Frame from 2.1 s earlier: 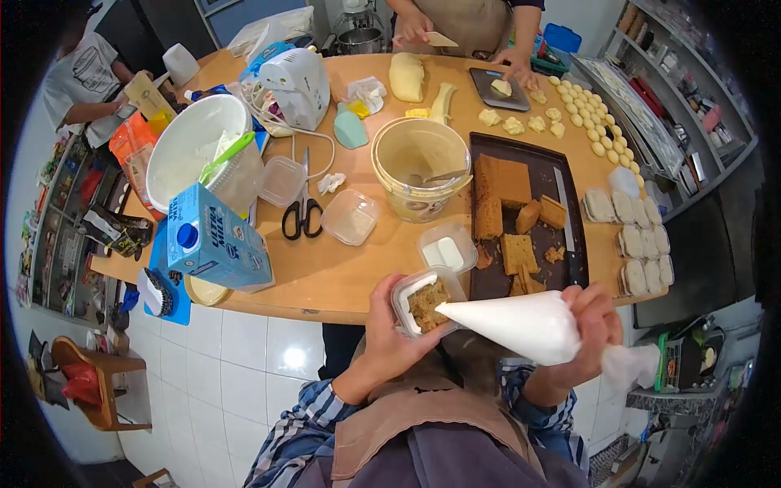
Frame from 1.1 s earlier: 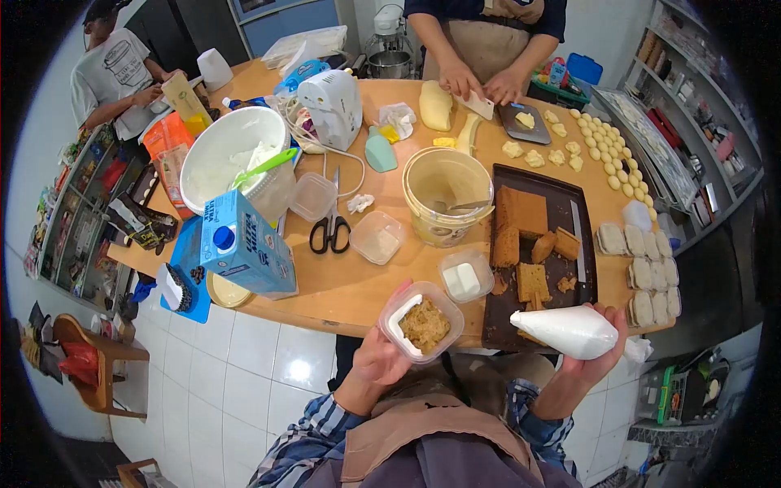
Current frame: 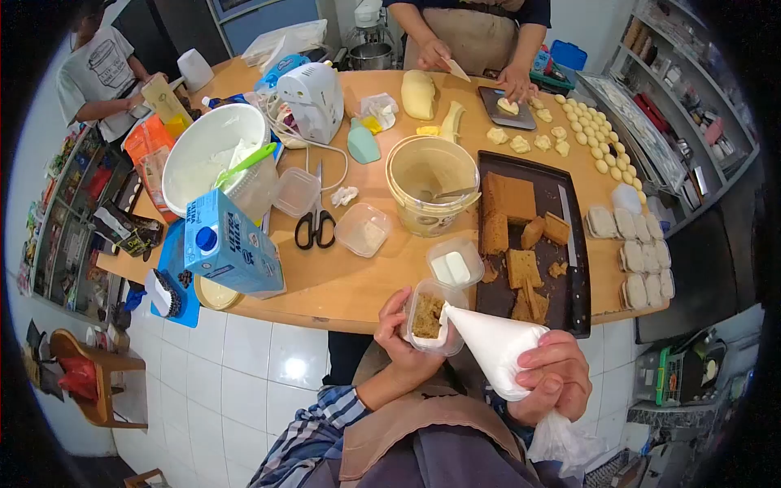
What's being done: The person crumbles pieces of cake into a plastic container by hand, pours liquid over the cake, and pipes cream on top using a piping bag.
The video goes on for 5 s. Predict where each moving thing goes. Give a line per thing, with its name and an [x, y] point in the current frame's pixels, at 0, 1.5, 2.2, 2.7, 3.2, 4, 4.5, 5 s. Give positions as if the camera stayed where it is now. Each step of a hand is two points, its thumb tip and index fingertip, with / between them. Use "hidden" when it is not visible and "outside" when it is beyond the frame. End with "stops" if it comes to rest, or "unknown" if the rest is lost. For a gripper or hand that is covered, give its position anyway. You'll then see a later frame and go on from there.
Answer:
white piping bag: [506, 349] [488, 345] [498, 346] [496, 341] [488, 349] [488, 357] [503, 348] [499, 349]
clear plastic container with cake and cream: [434, 317] [437, 322] [437, 325] [439, 326] [440, 330] [443, 329] [446, 328] [450, 330]
left hand: [457, 322]/[404, 315] [465, 335]/[411, 319] [467, 340]/[412, 314] [470, 343]/[418, 313] [470, 346]/[418, 314] [470, 355]/[422, 315] [468, 358]/[437, 304] [471, 362]/[437, 309]
right hand: [553, 379]/[537, 387] [511, 373]/[526, 393] [546, 370]/[541, 393] [540, 365]/[533, 392] [541, 365]/[534, 394] [549, 356]/[551, 387] [573, 353]/[560, 385] [558, 352]/[552, 387]

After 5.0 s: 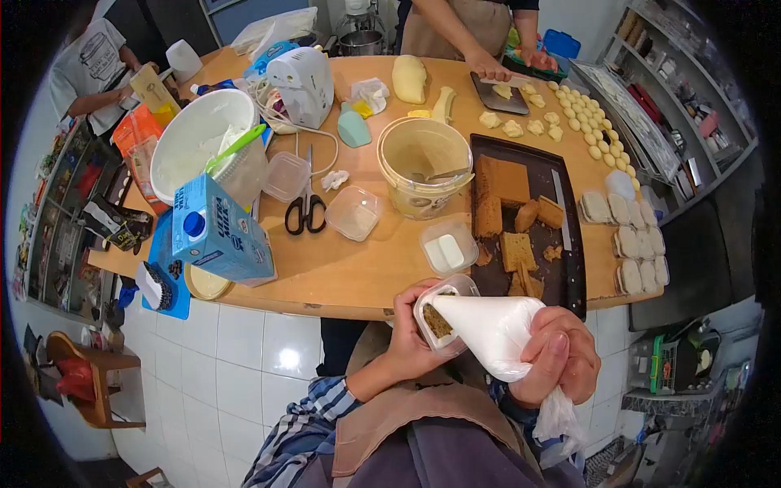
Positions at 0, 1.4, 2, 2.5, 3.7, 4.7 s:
white piping bag: [498, 331] [553, 311] [525, 313] [510, 313] [494, 335] [557, 313]
left hand: [468, 346]/[432, 291] [454, 344]/[427, 274] [474, 324]/[425, 279] [476, 330]/[426, 287] [472, 327]/[423, 289] [439, 348]/[427, 275]
right hand: [559, 332]/[553, 369] [644, 301]/[621, 320] [610, 327]/[567, 338] [583, 336]/[555, 347] [579, 353]/[547, 359] [651, 310]/[632, 328]

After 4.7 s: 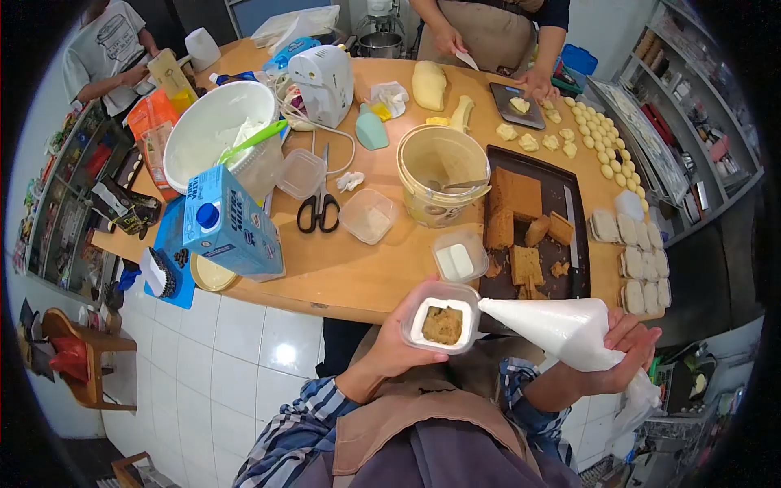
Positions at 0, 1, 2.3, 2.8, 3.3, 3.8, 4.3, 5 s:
white piping bag: [564, 329] [562, 313] [541, 325] [539, 323] [562, 321] [600, 333] [573, 335] [548, 370]
clear plastic container with cake and cream: [442, 318] [479, 313] [480, 322] [477, 318] [466, 312] [402, 287] [400, 276] [400, 276]
left hand: [446, 356]/[439, 284] [491, 321]/[436, 290] [491, 339]/[449, 286] [492, 335]/[452, 285] [482, 343]/[453, 278] [412, 311]/[386, 263] [436, 359]/[403, 302] [519, 386]/[540, 335]
right hand: [653, 331]/[634, 348] [640, 293]/[620, 323] [633, 296]/[613, 328] [641, 318]/[607, 334] [659, 316]/[632, 339] [663, 322]/[647, 338] [646, 321]/[627, 342] [521, 420]/[576, 365]

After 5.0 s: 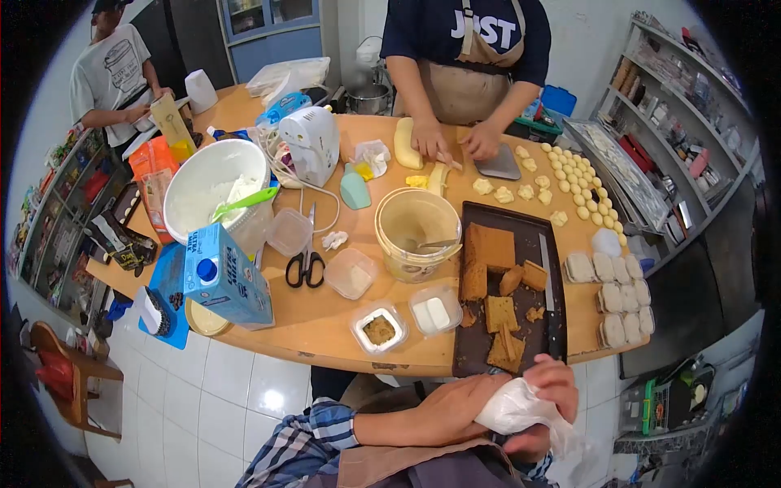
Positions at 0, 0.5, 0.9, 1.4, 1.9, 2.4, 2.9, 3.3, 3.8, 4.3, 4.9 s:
white piping bag: [515, 407] [512, 419] [529, 405] [573, 389] [557, 381] [550, 373] [521, 358] [520, 365] [527, 355] [528, 362] [534, 359]
clear plastic container with cake and cream: [378, 328] [378, 328] [378, 328] [378, 328] [379, 332] [467, 345] [475, 348] stops
left hand: [492, 423]/[508, 377] [497, 421]/[512, 387] [483, 422]/[486, 362] [395, 368]/[339, 319] [397, 352]/[343, 307] [473, 370]/[439, 306] [477, 373]/[458, 314] [472, 372]/[458, 315] [476, 373]/[462, 318] [474, 370]/[456, 316] [472, 373]/[455, 319]
right hand: [490, 452]/[539, 401] [498, 436]/[525, 426] [572, 411]/[561, 413] [621, 389]/[607, 393] [609, 378]/[595, 384] [615, 377]/[593, 382] [572, 344]/[564, 372] [567, 351]/[562, 376] [579, 340]/[573, 367] [571, 348]/[571, 375] [583, 348]/[579, 372]

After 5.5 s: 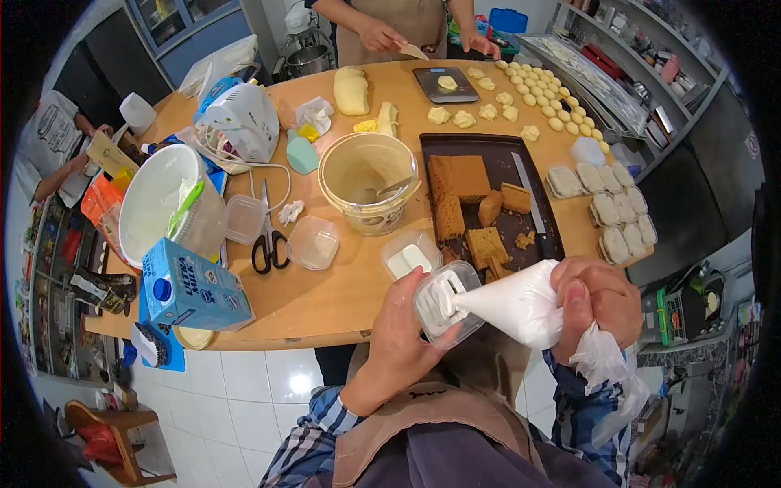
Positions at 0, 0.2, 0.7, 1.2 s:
white piping bag: [522, 304] [518, 298] [510, 319] [517, 308]
right hand: [575, 279]/[583, 312] [567, 274]/[574, 308] [557, 286]/[572, 322] [577, 270]/[587, 306]

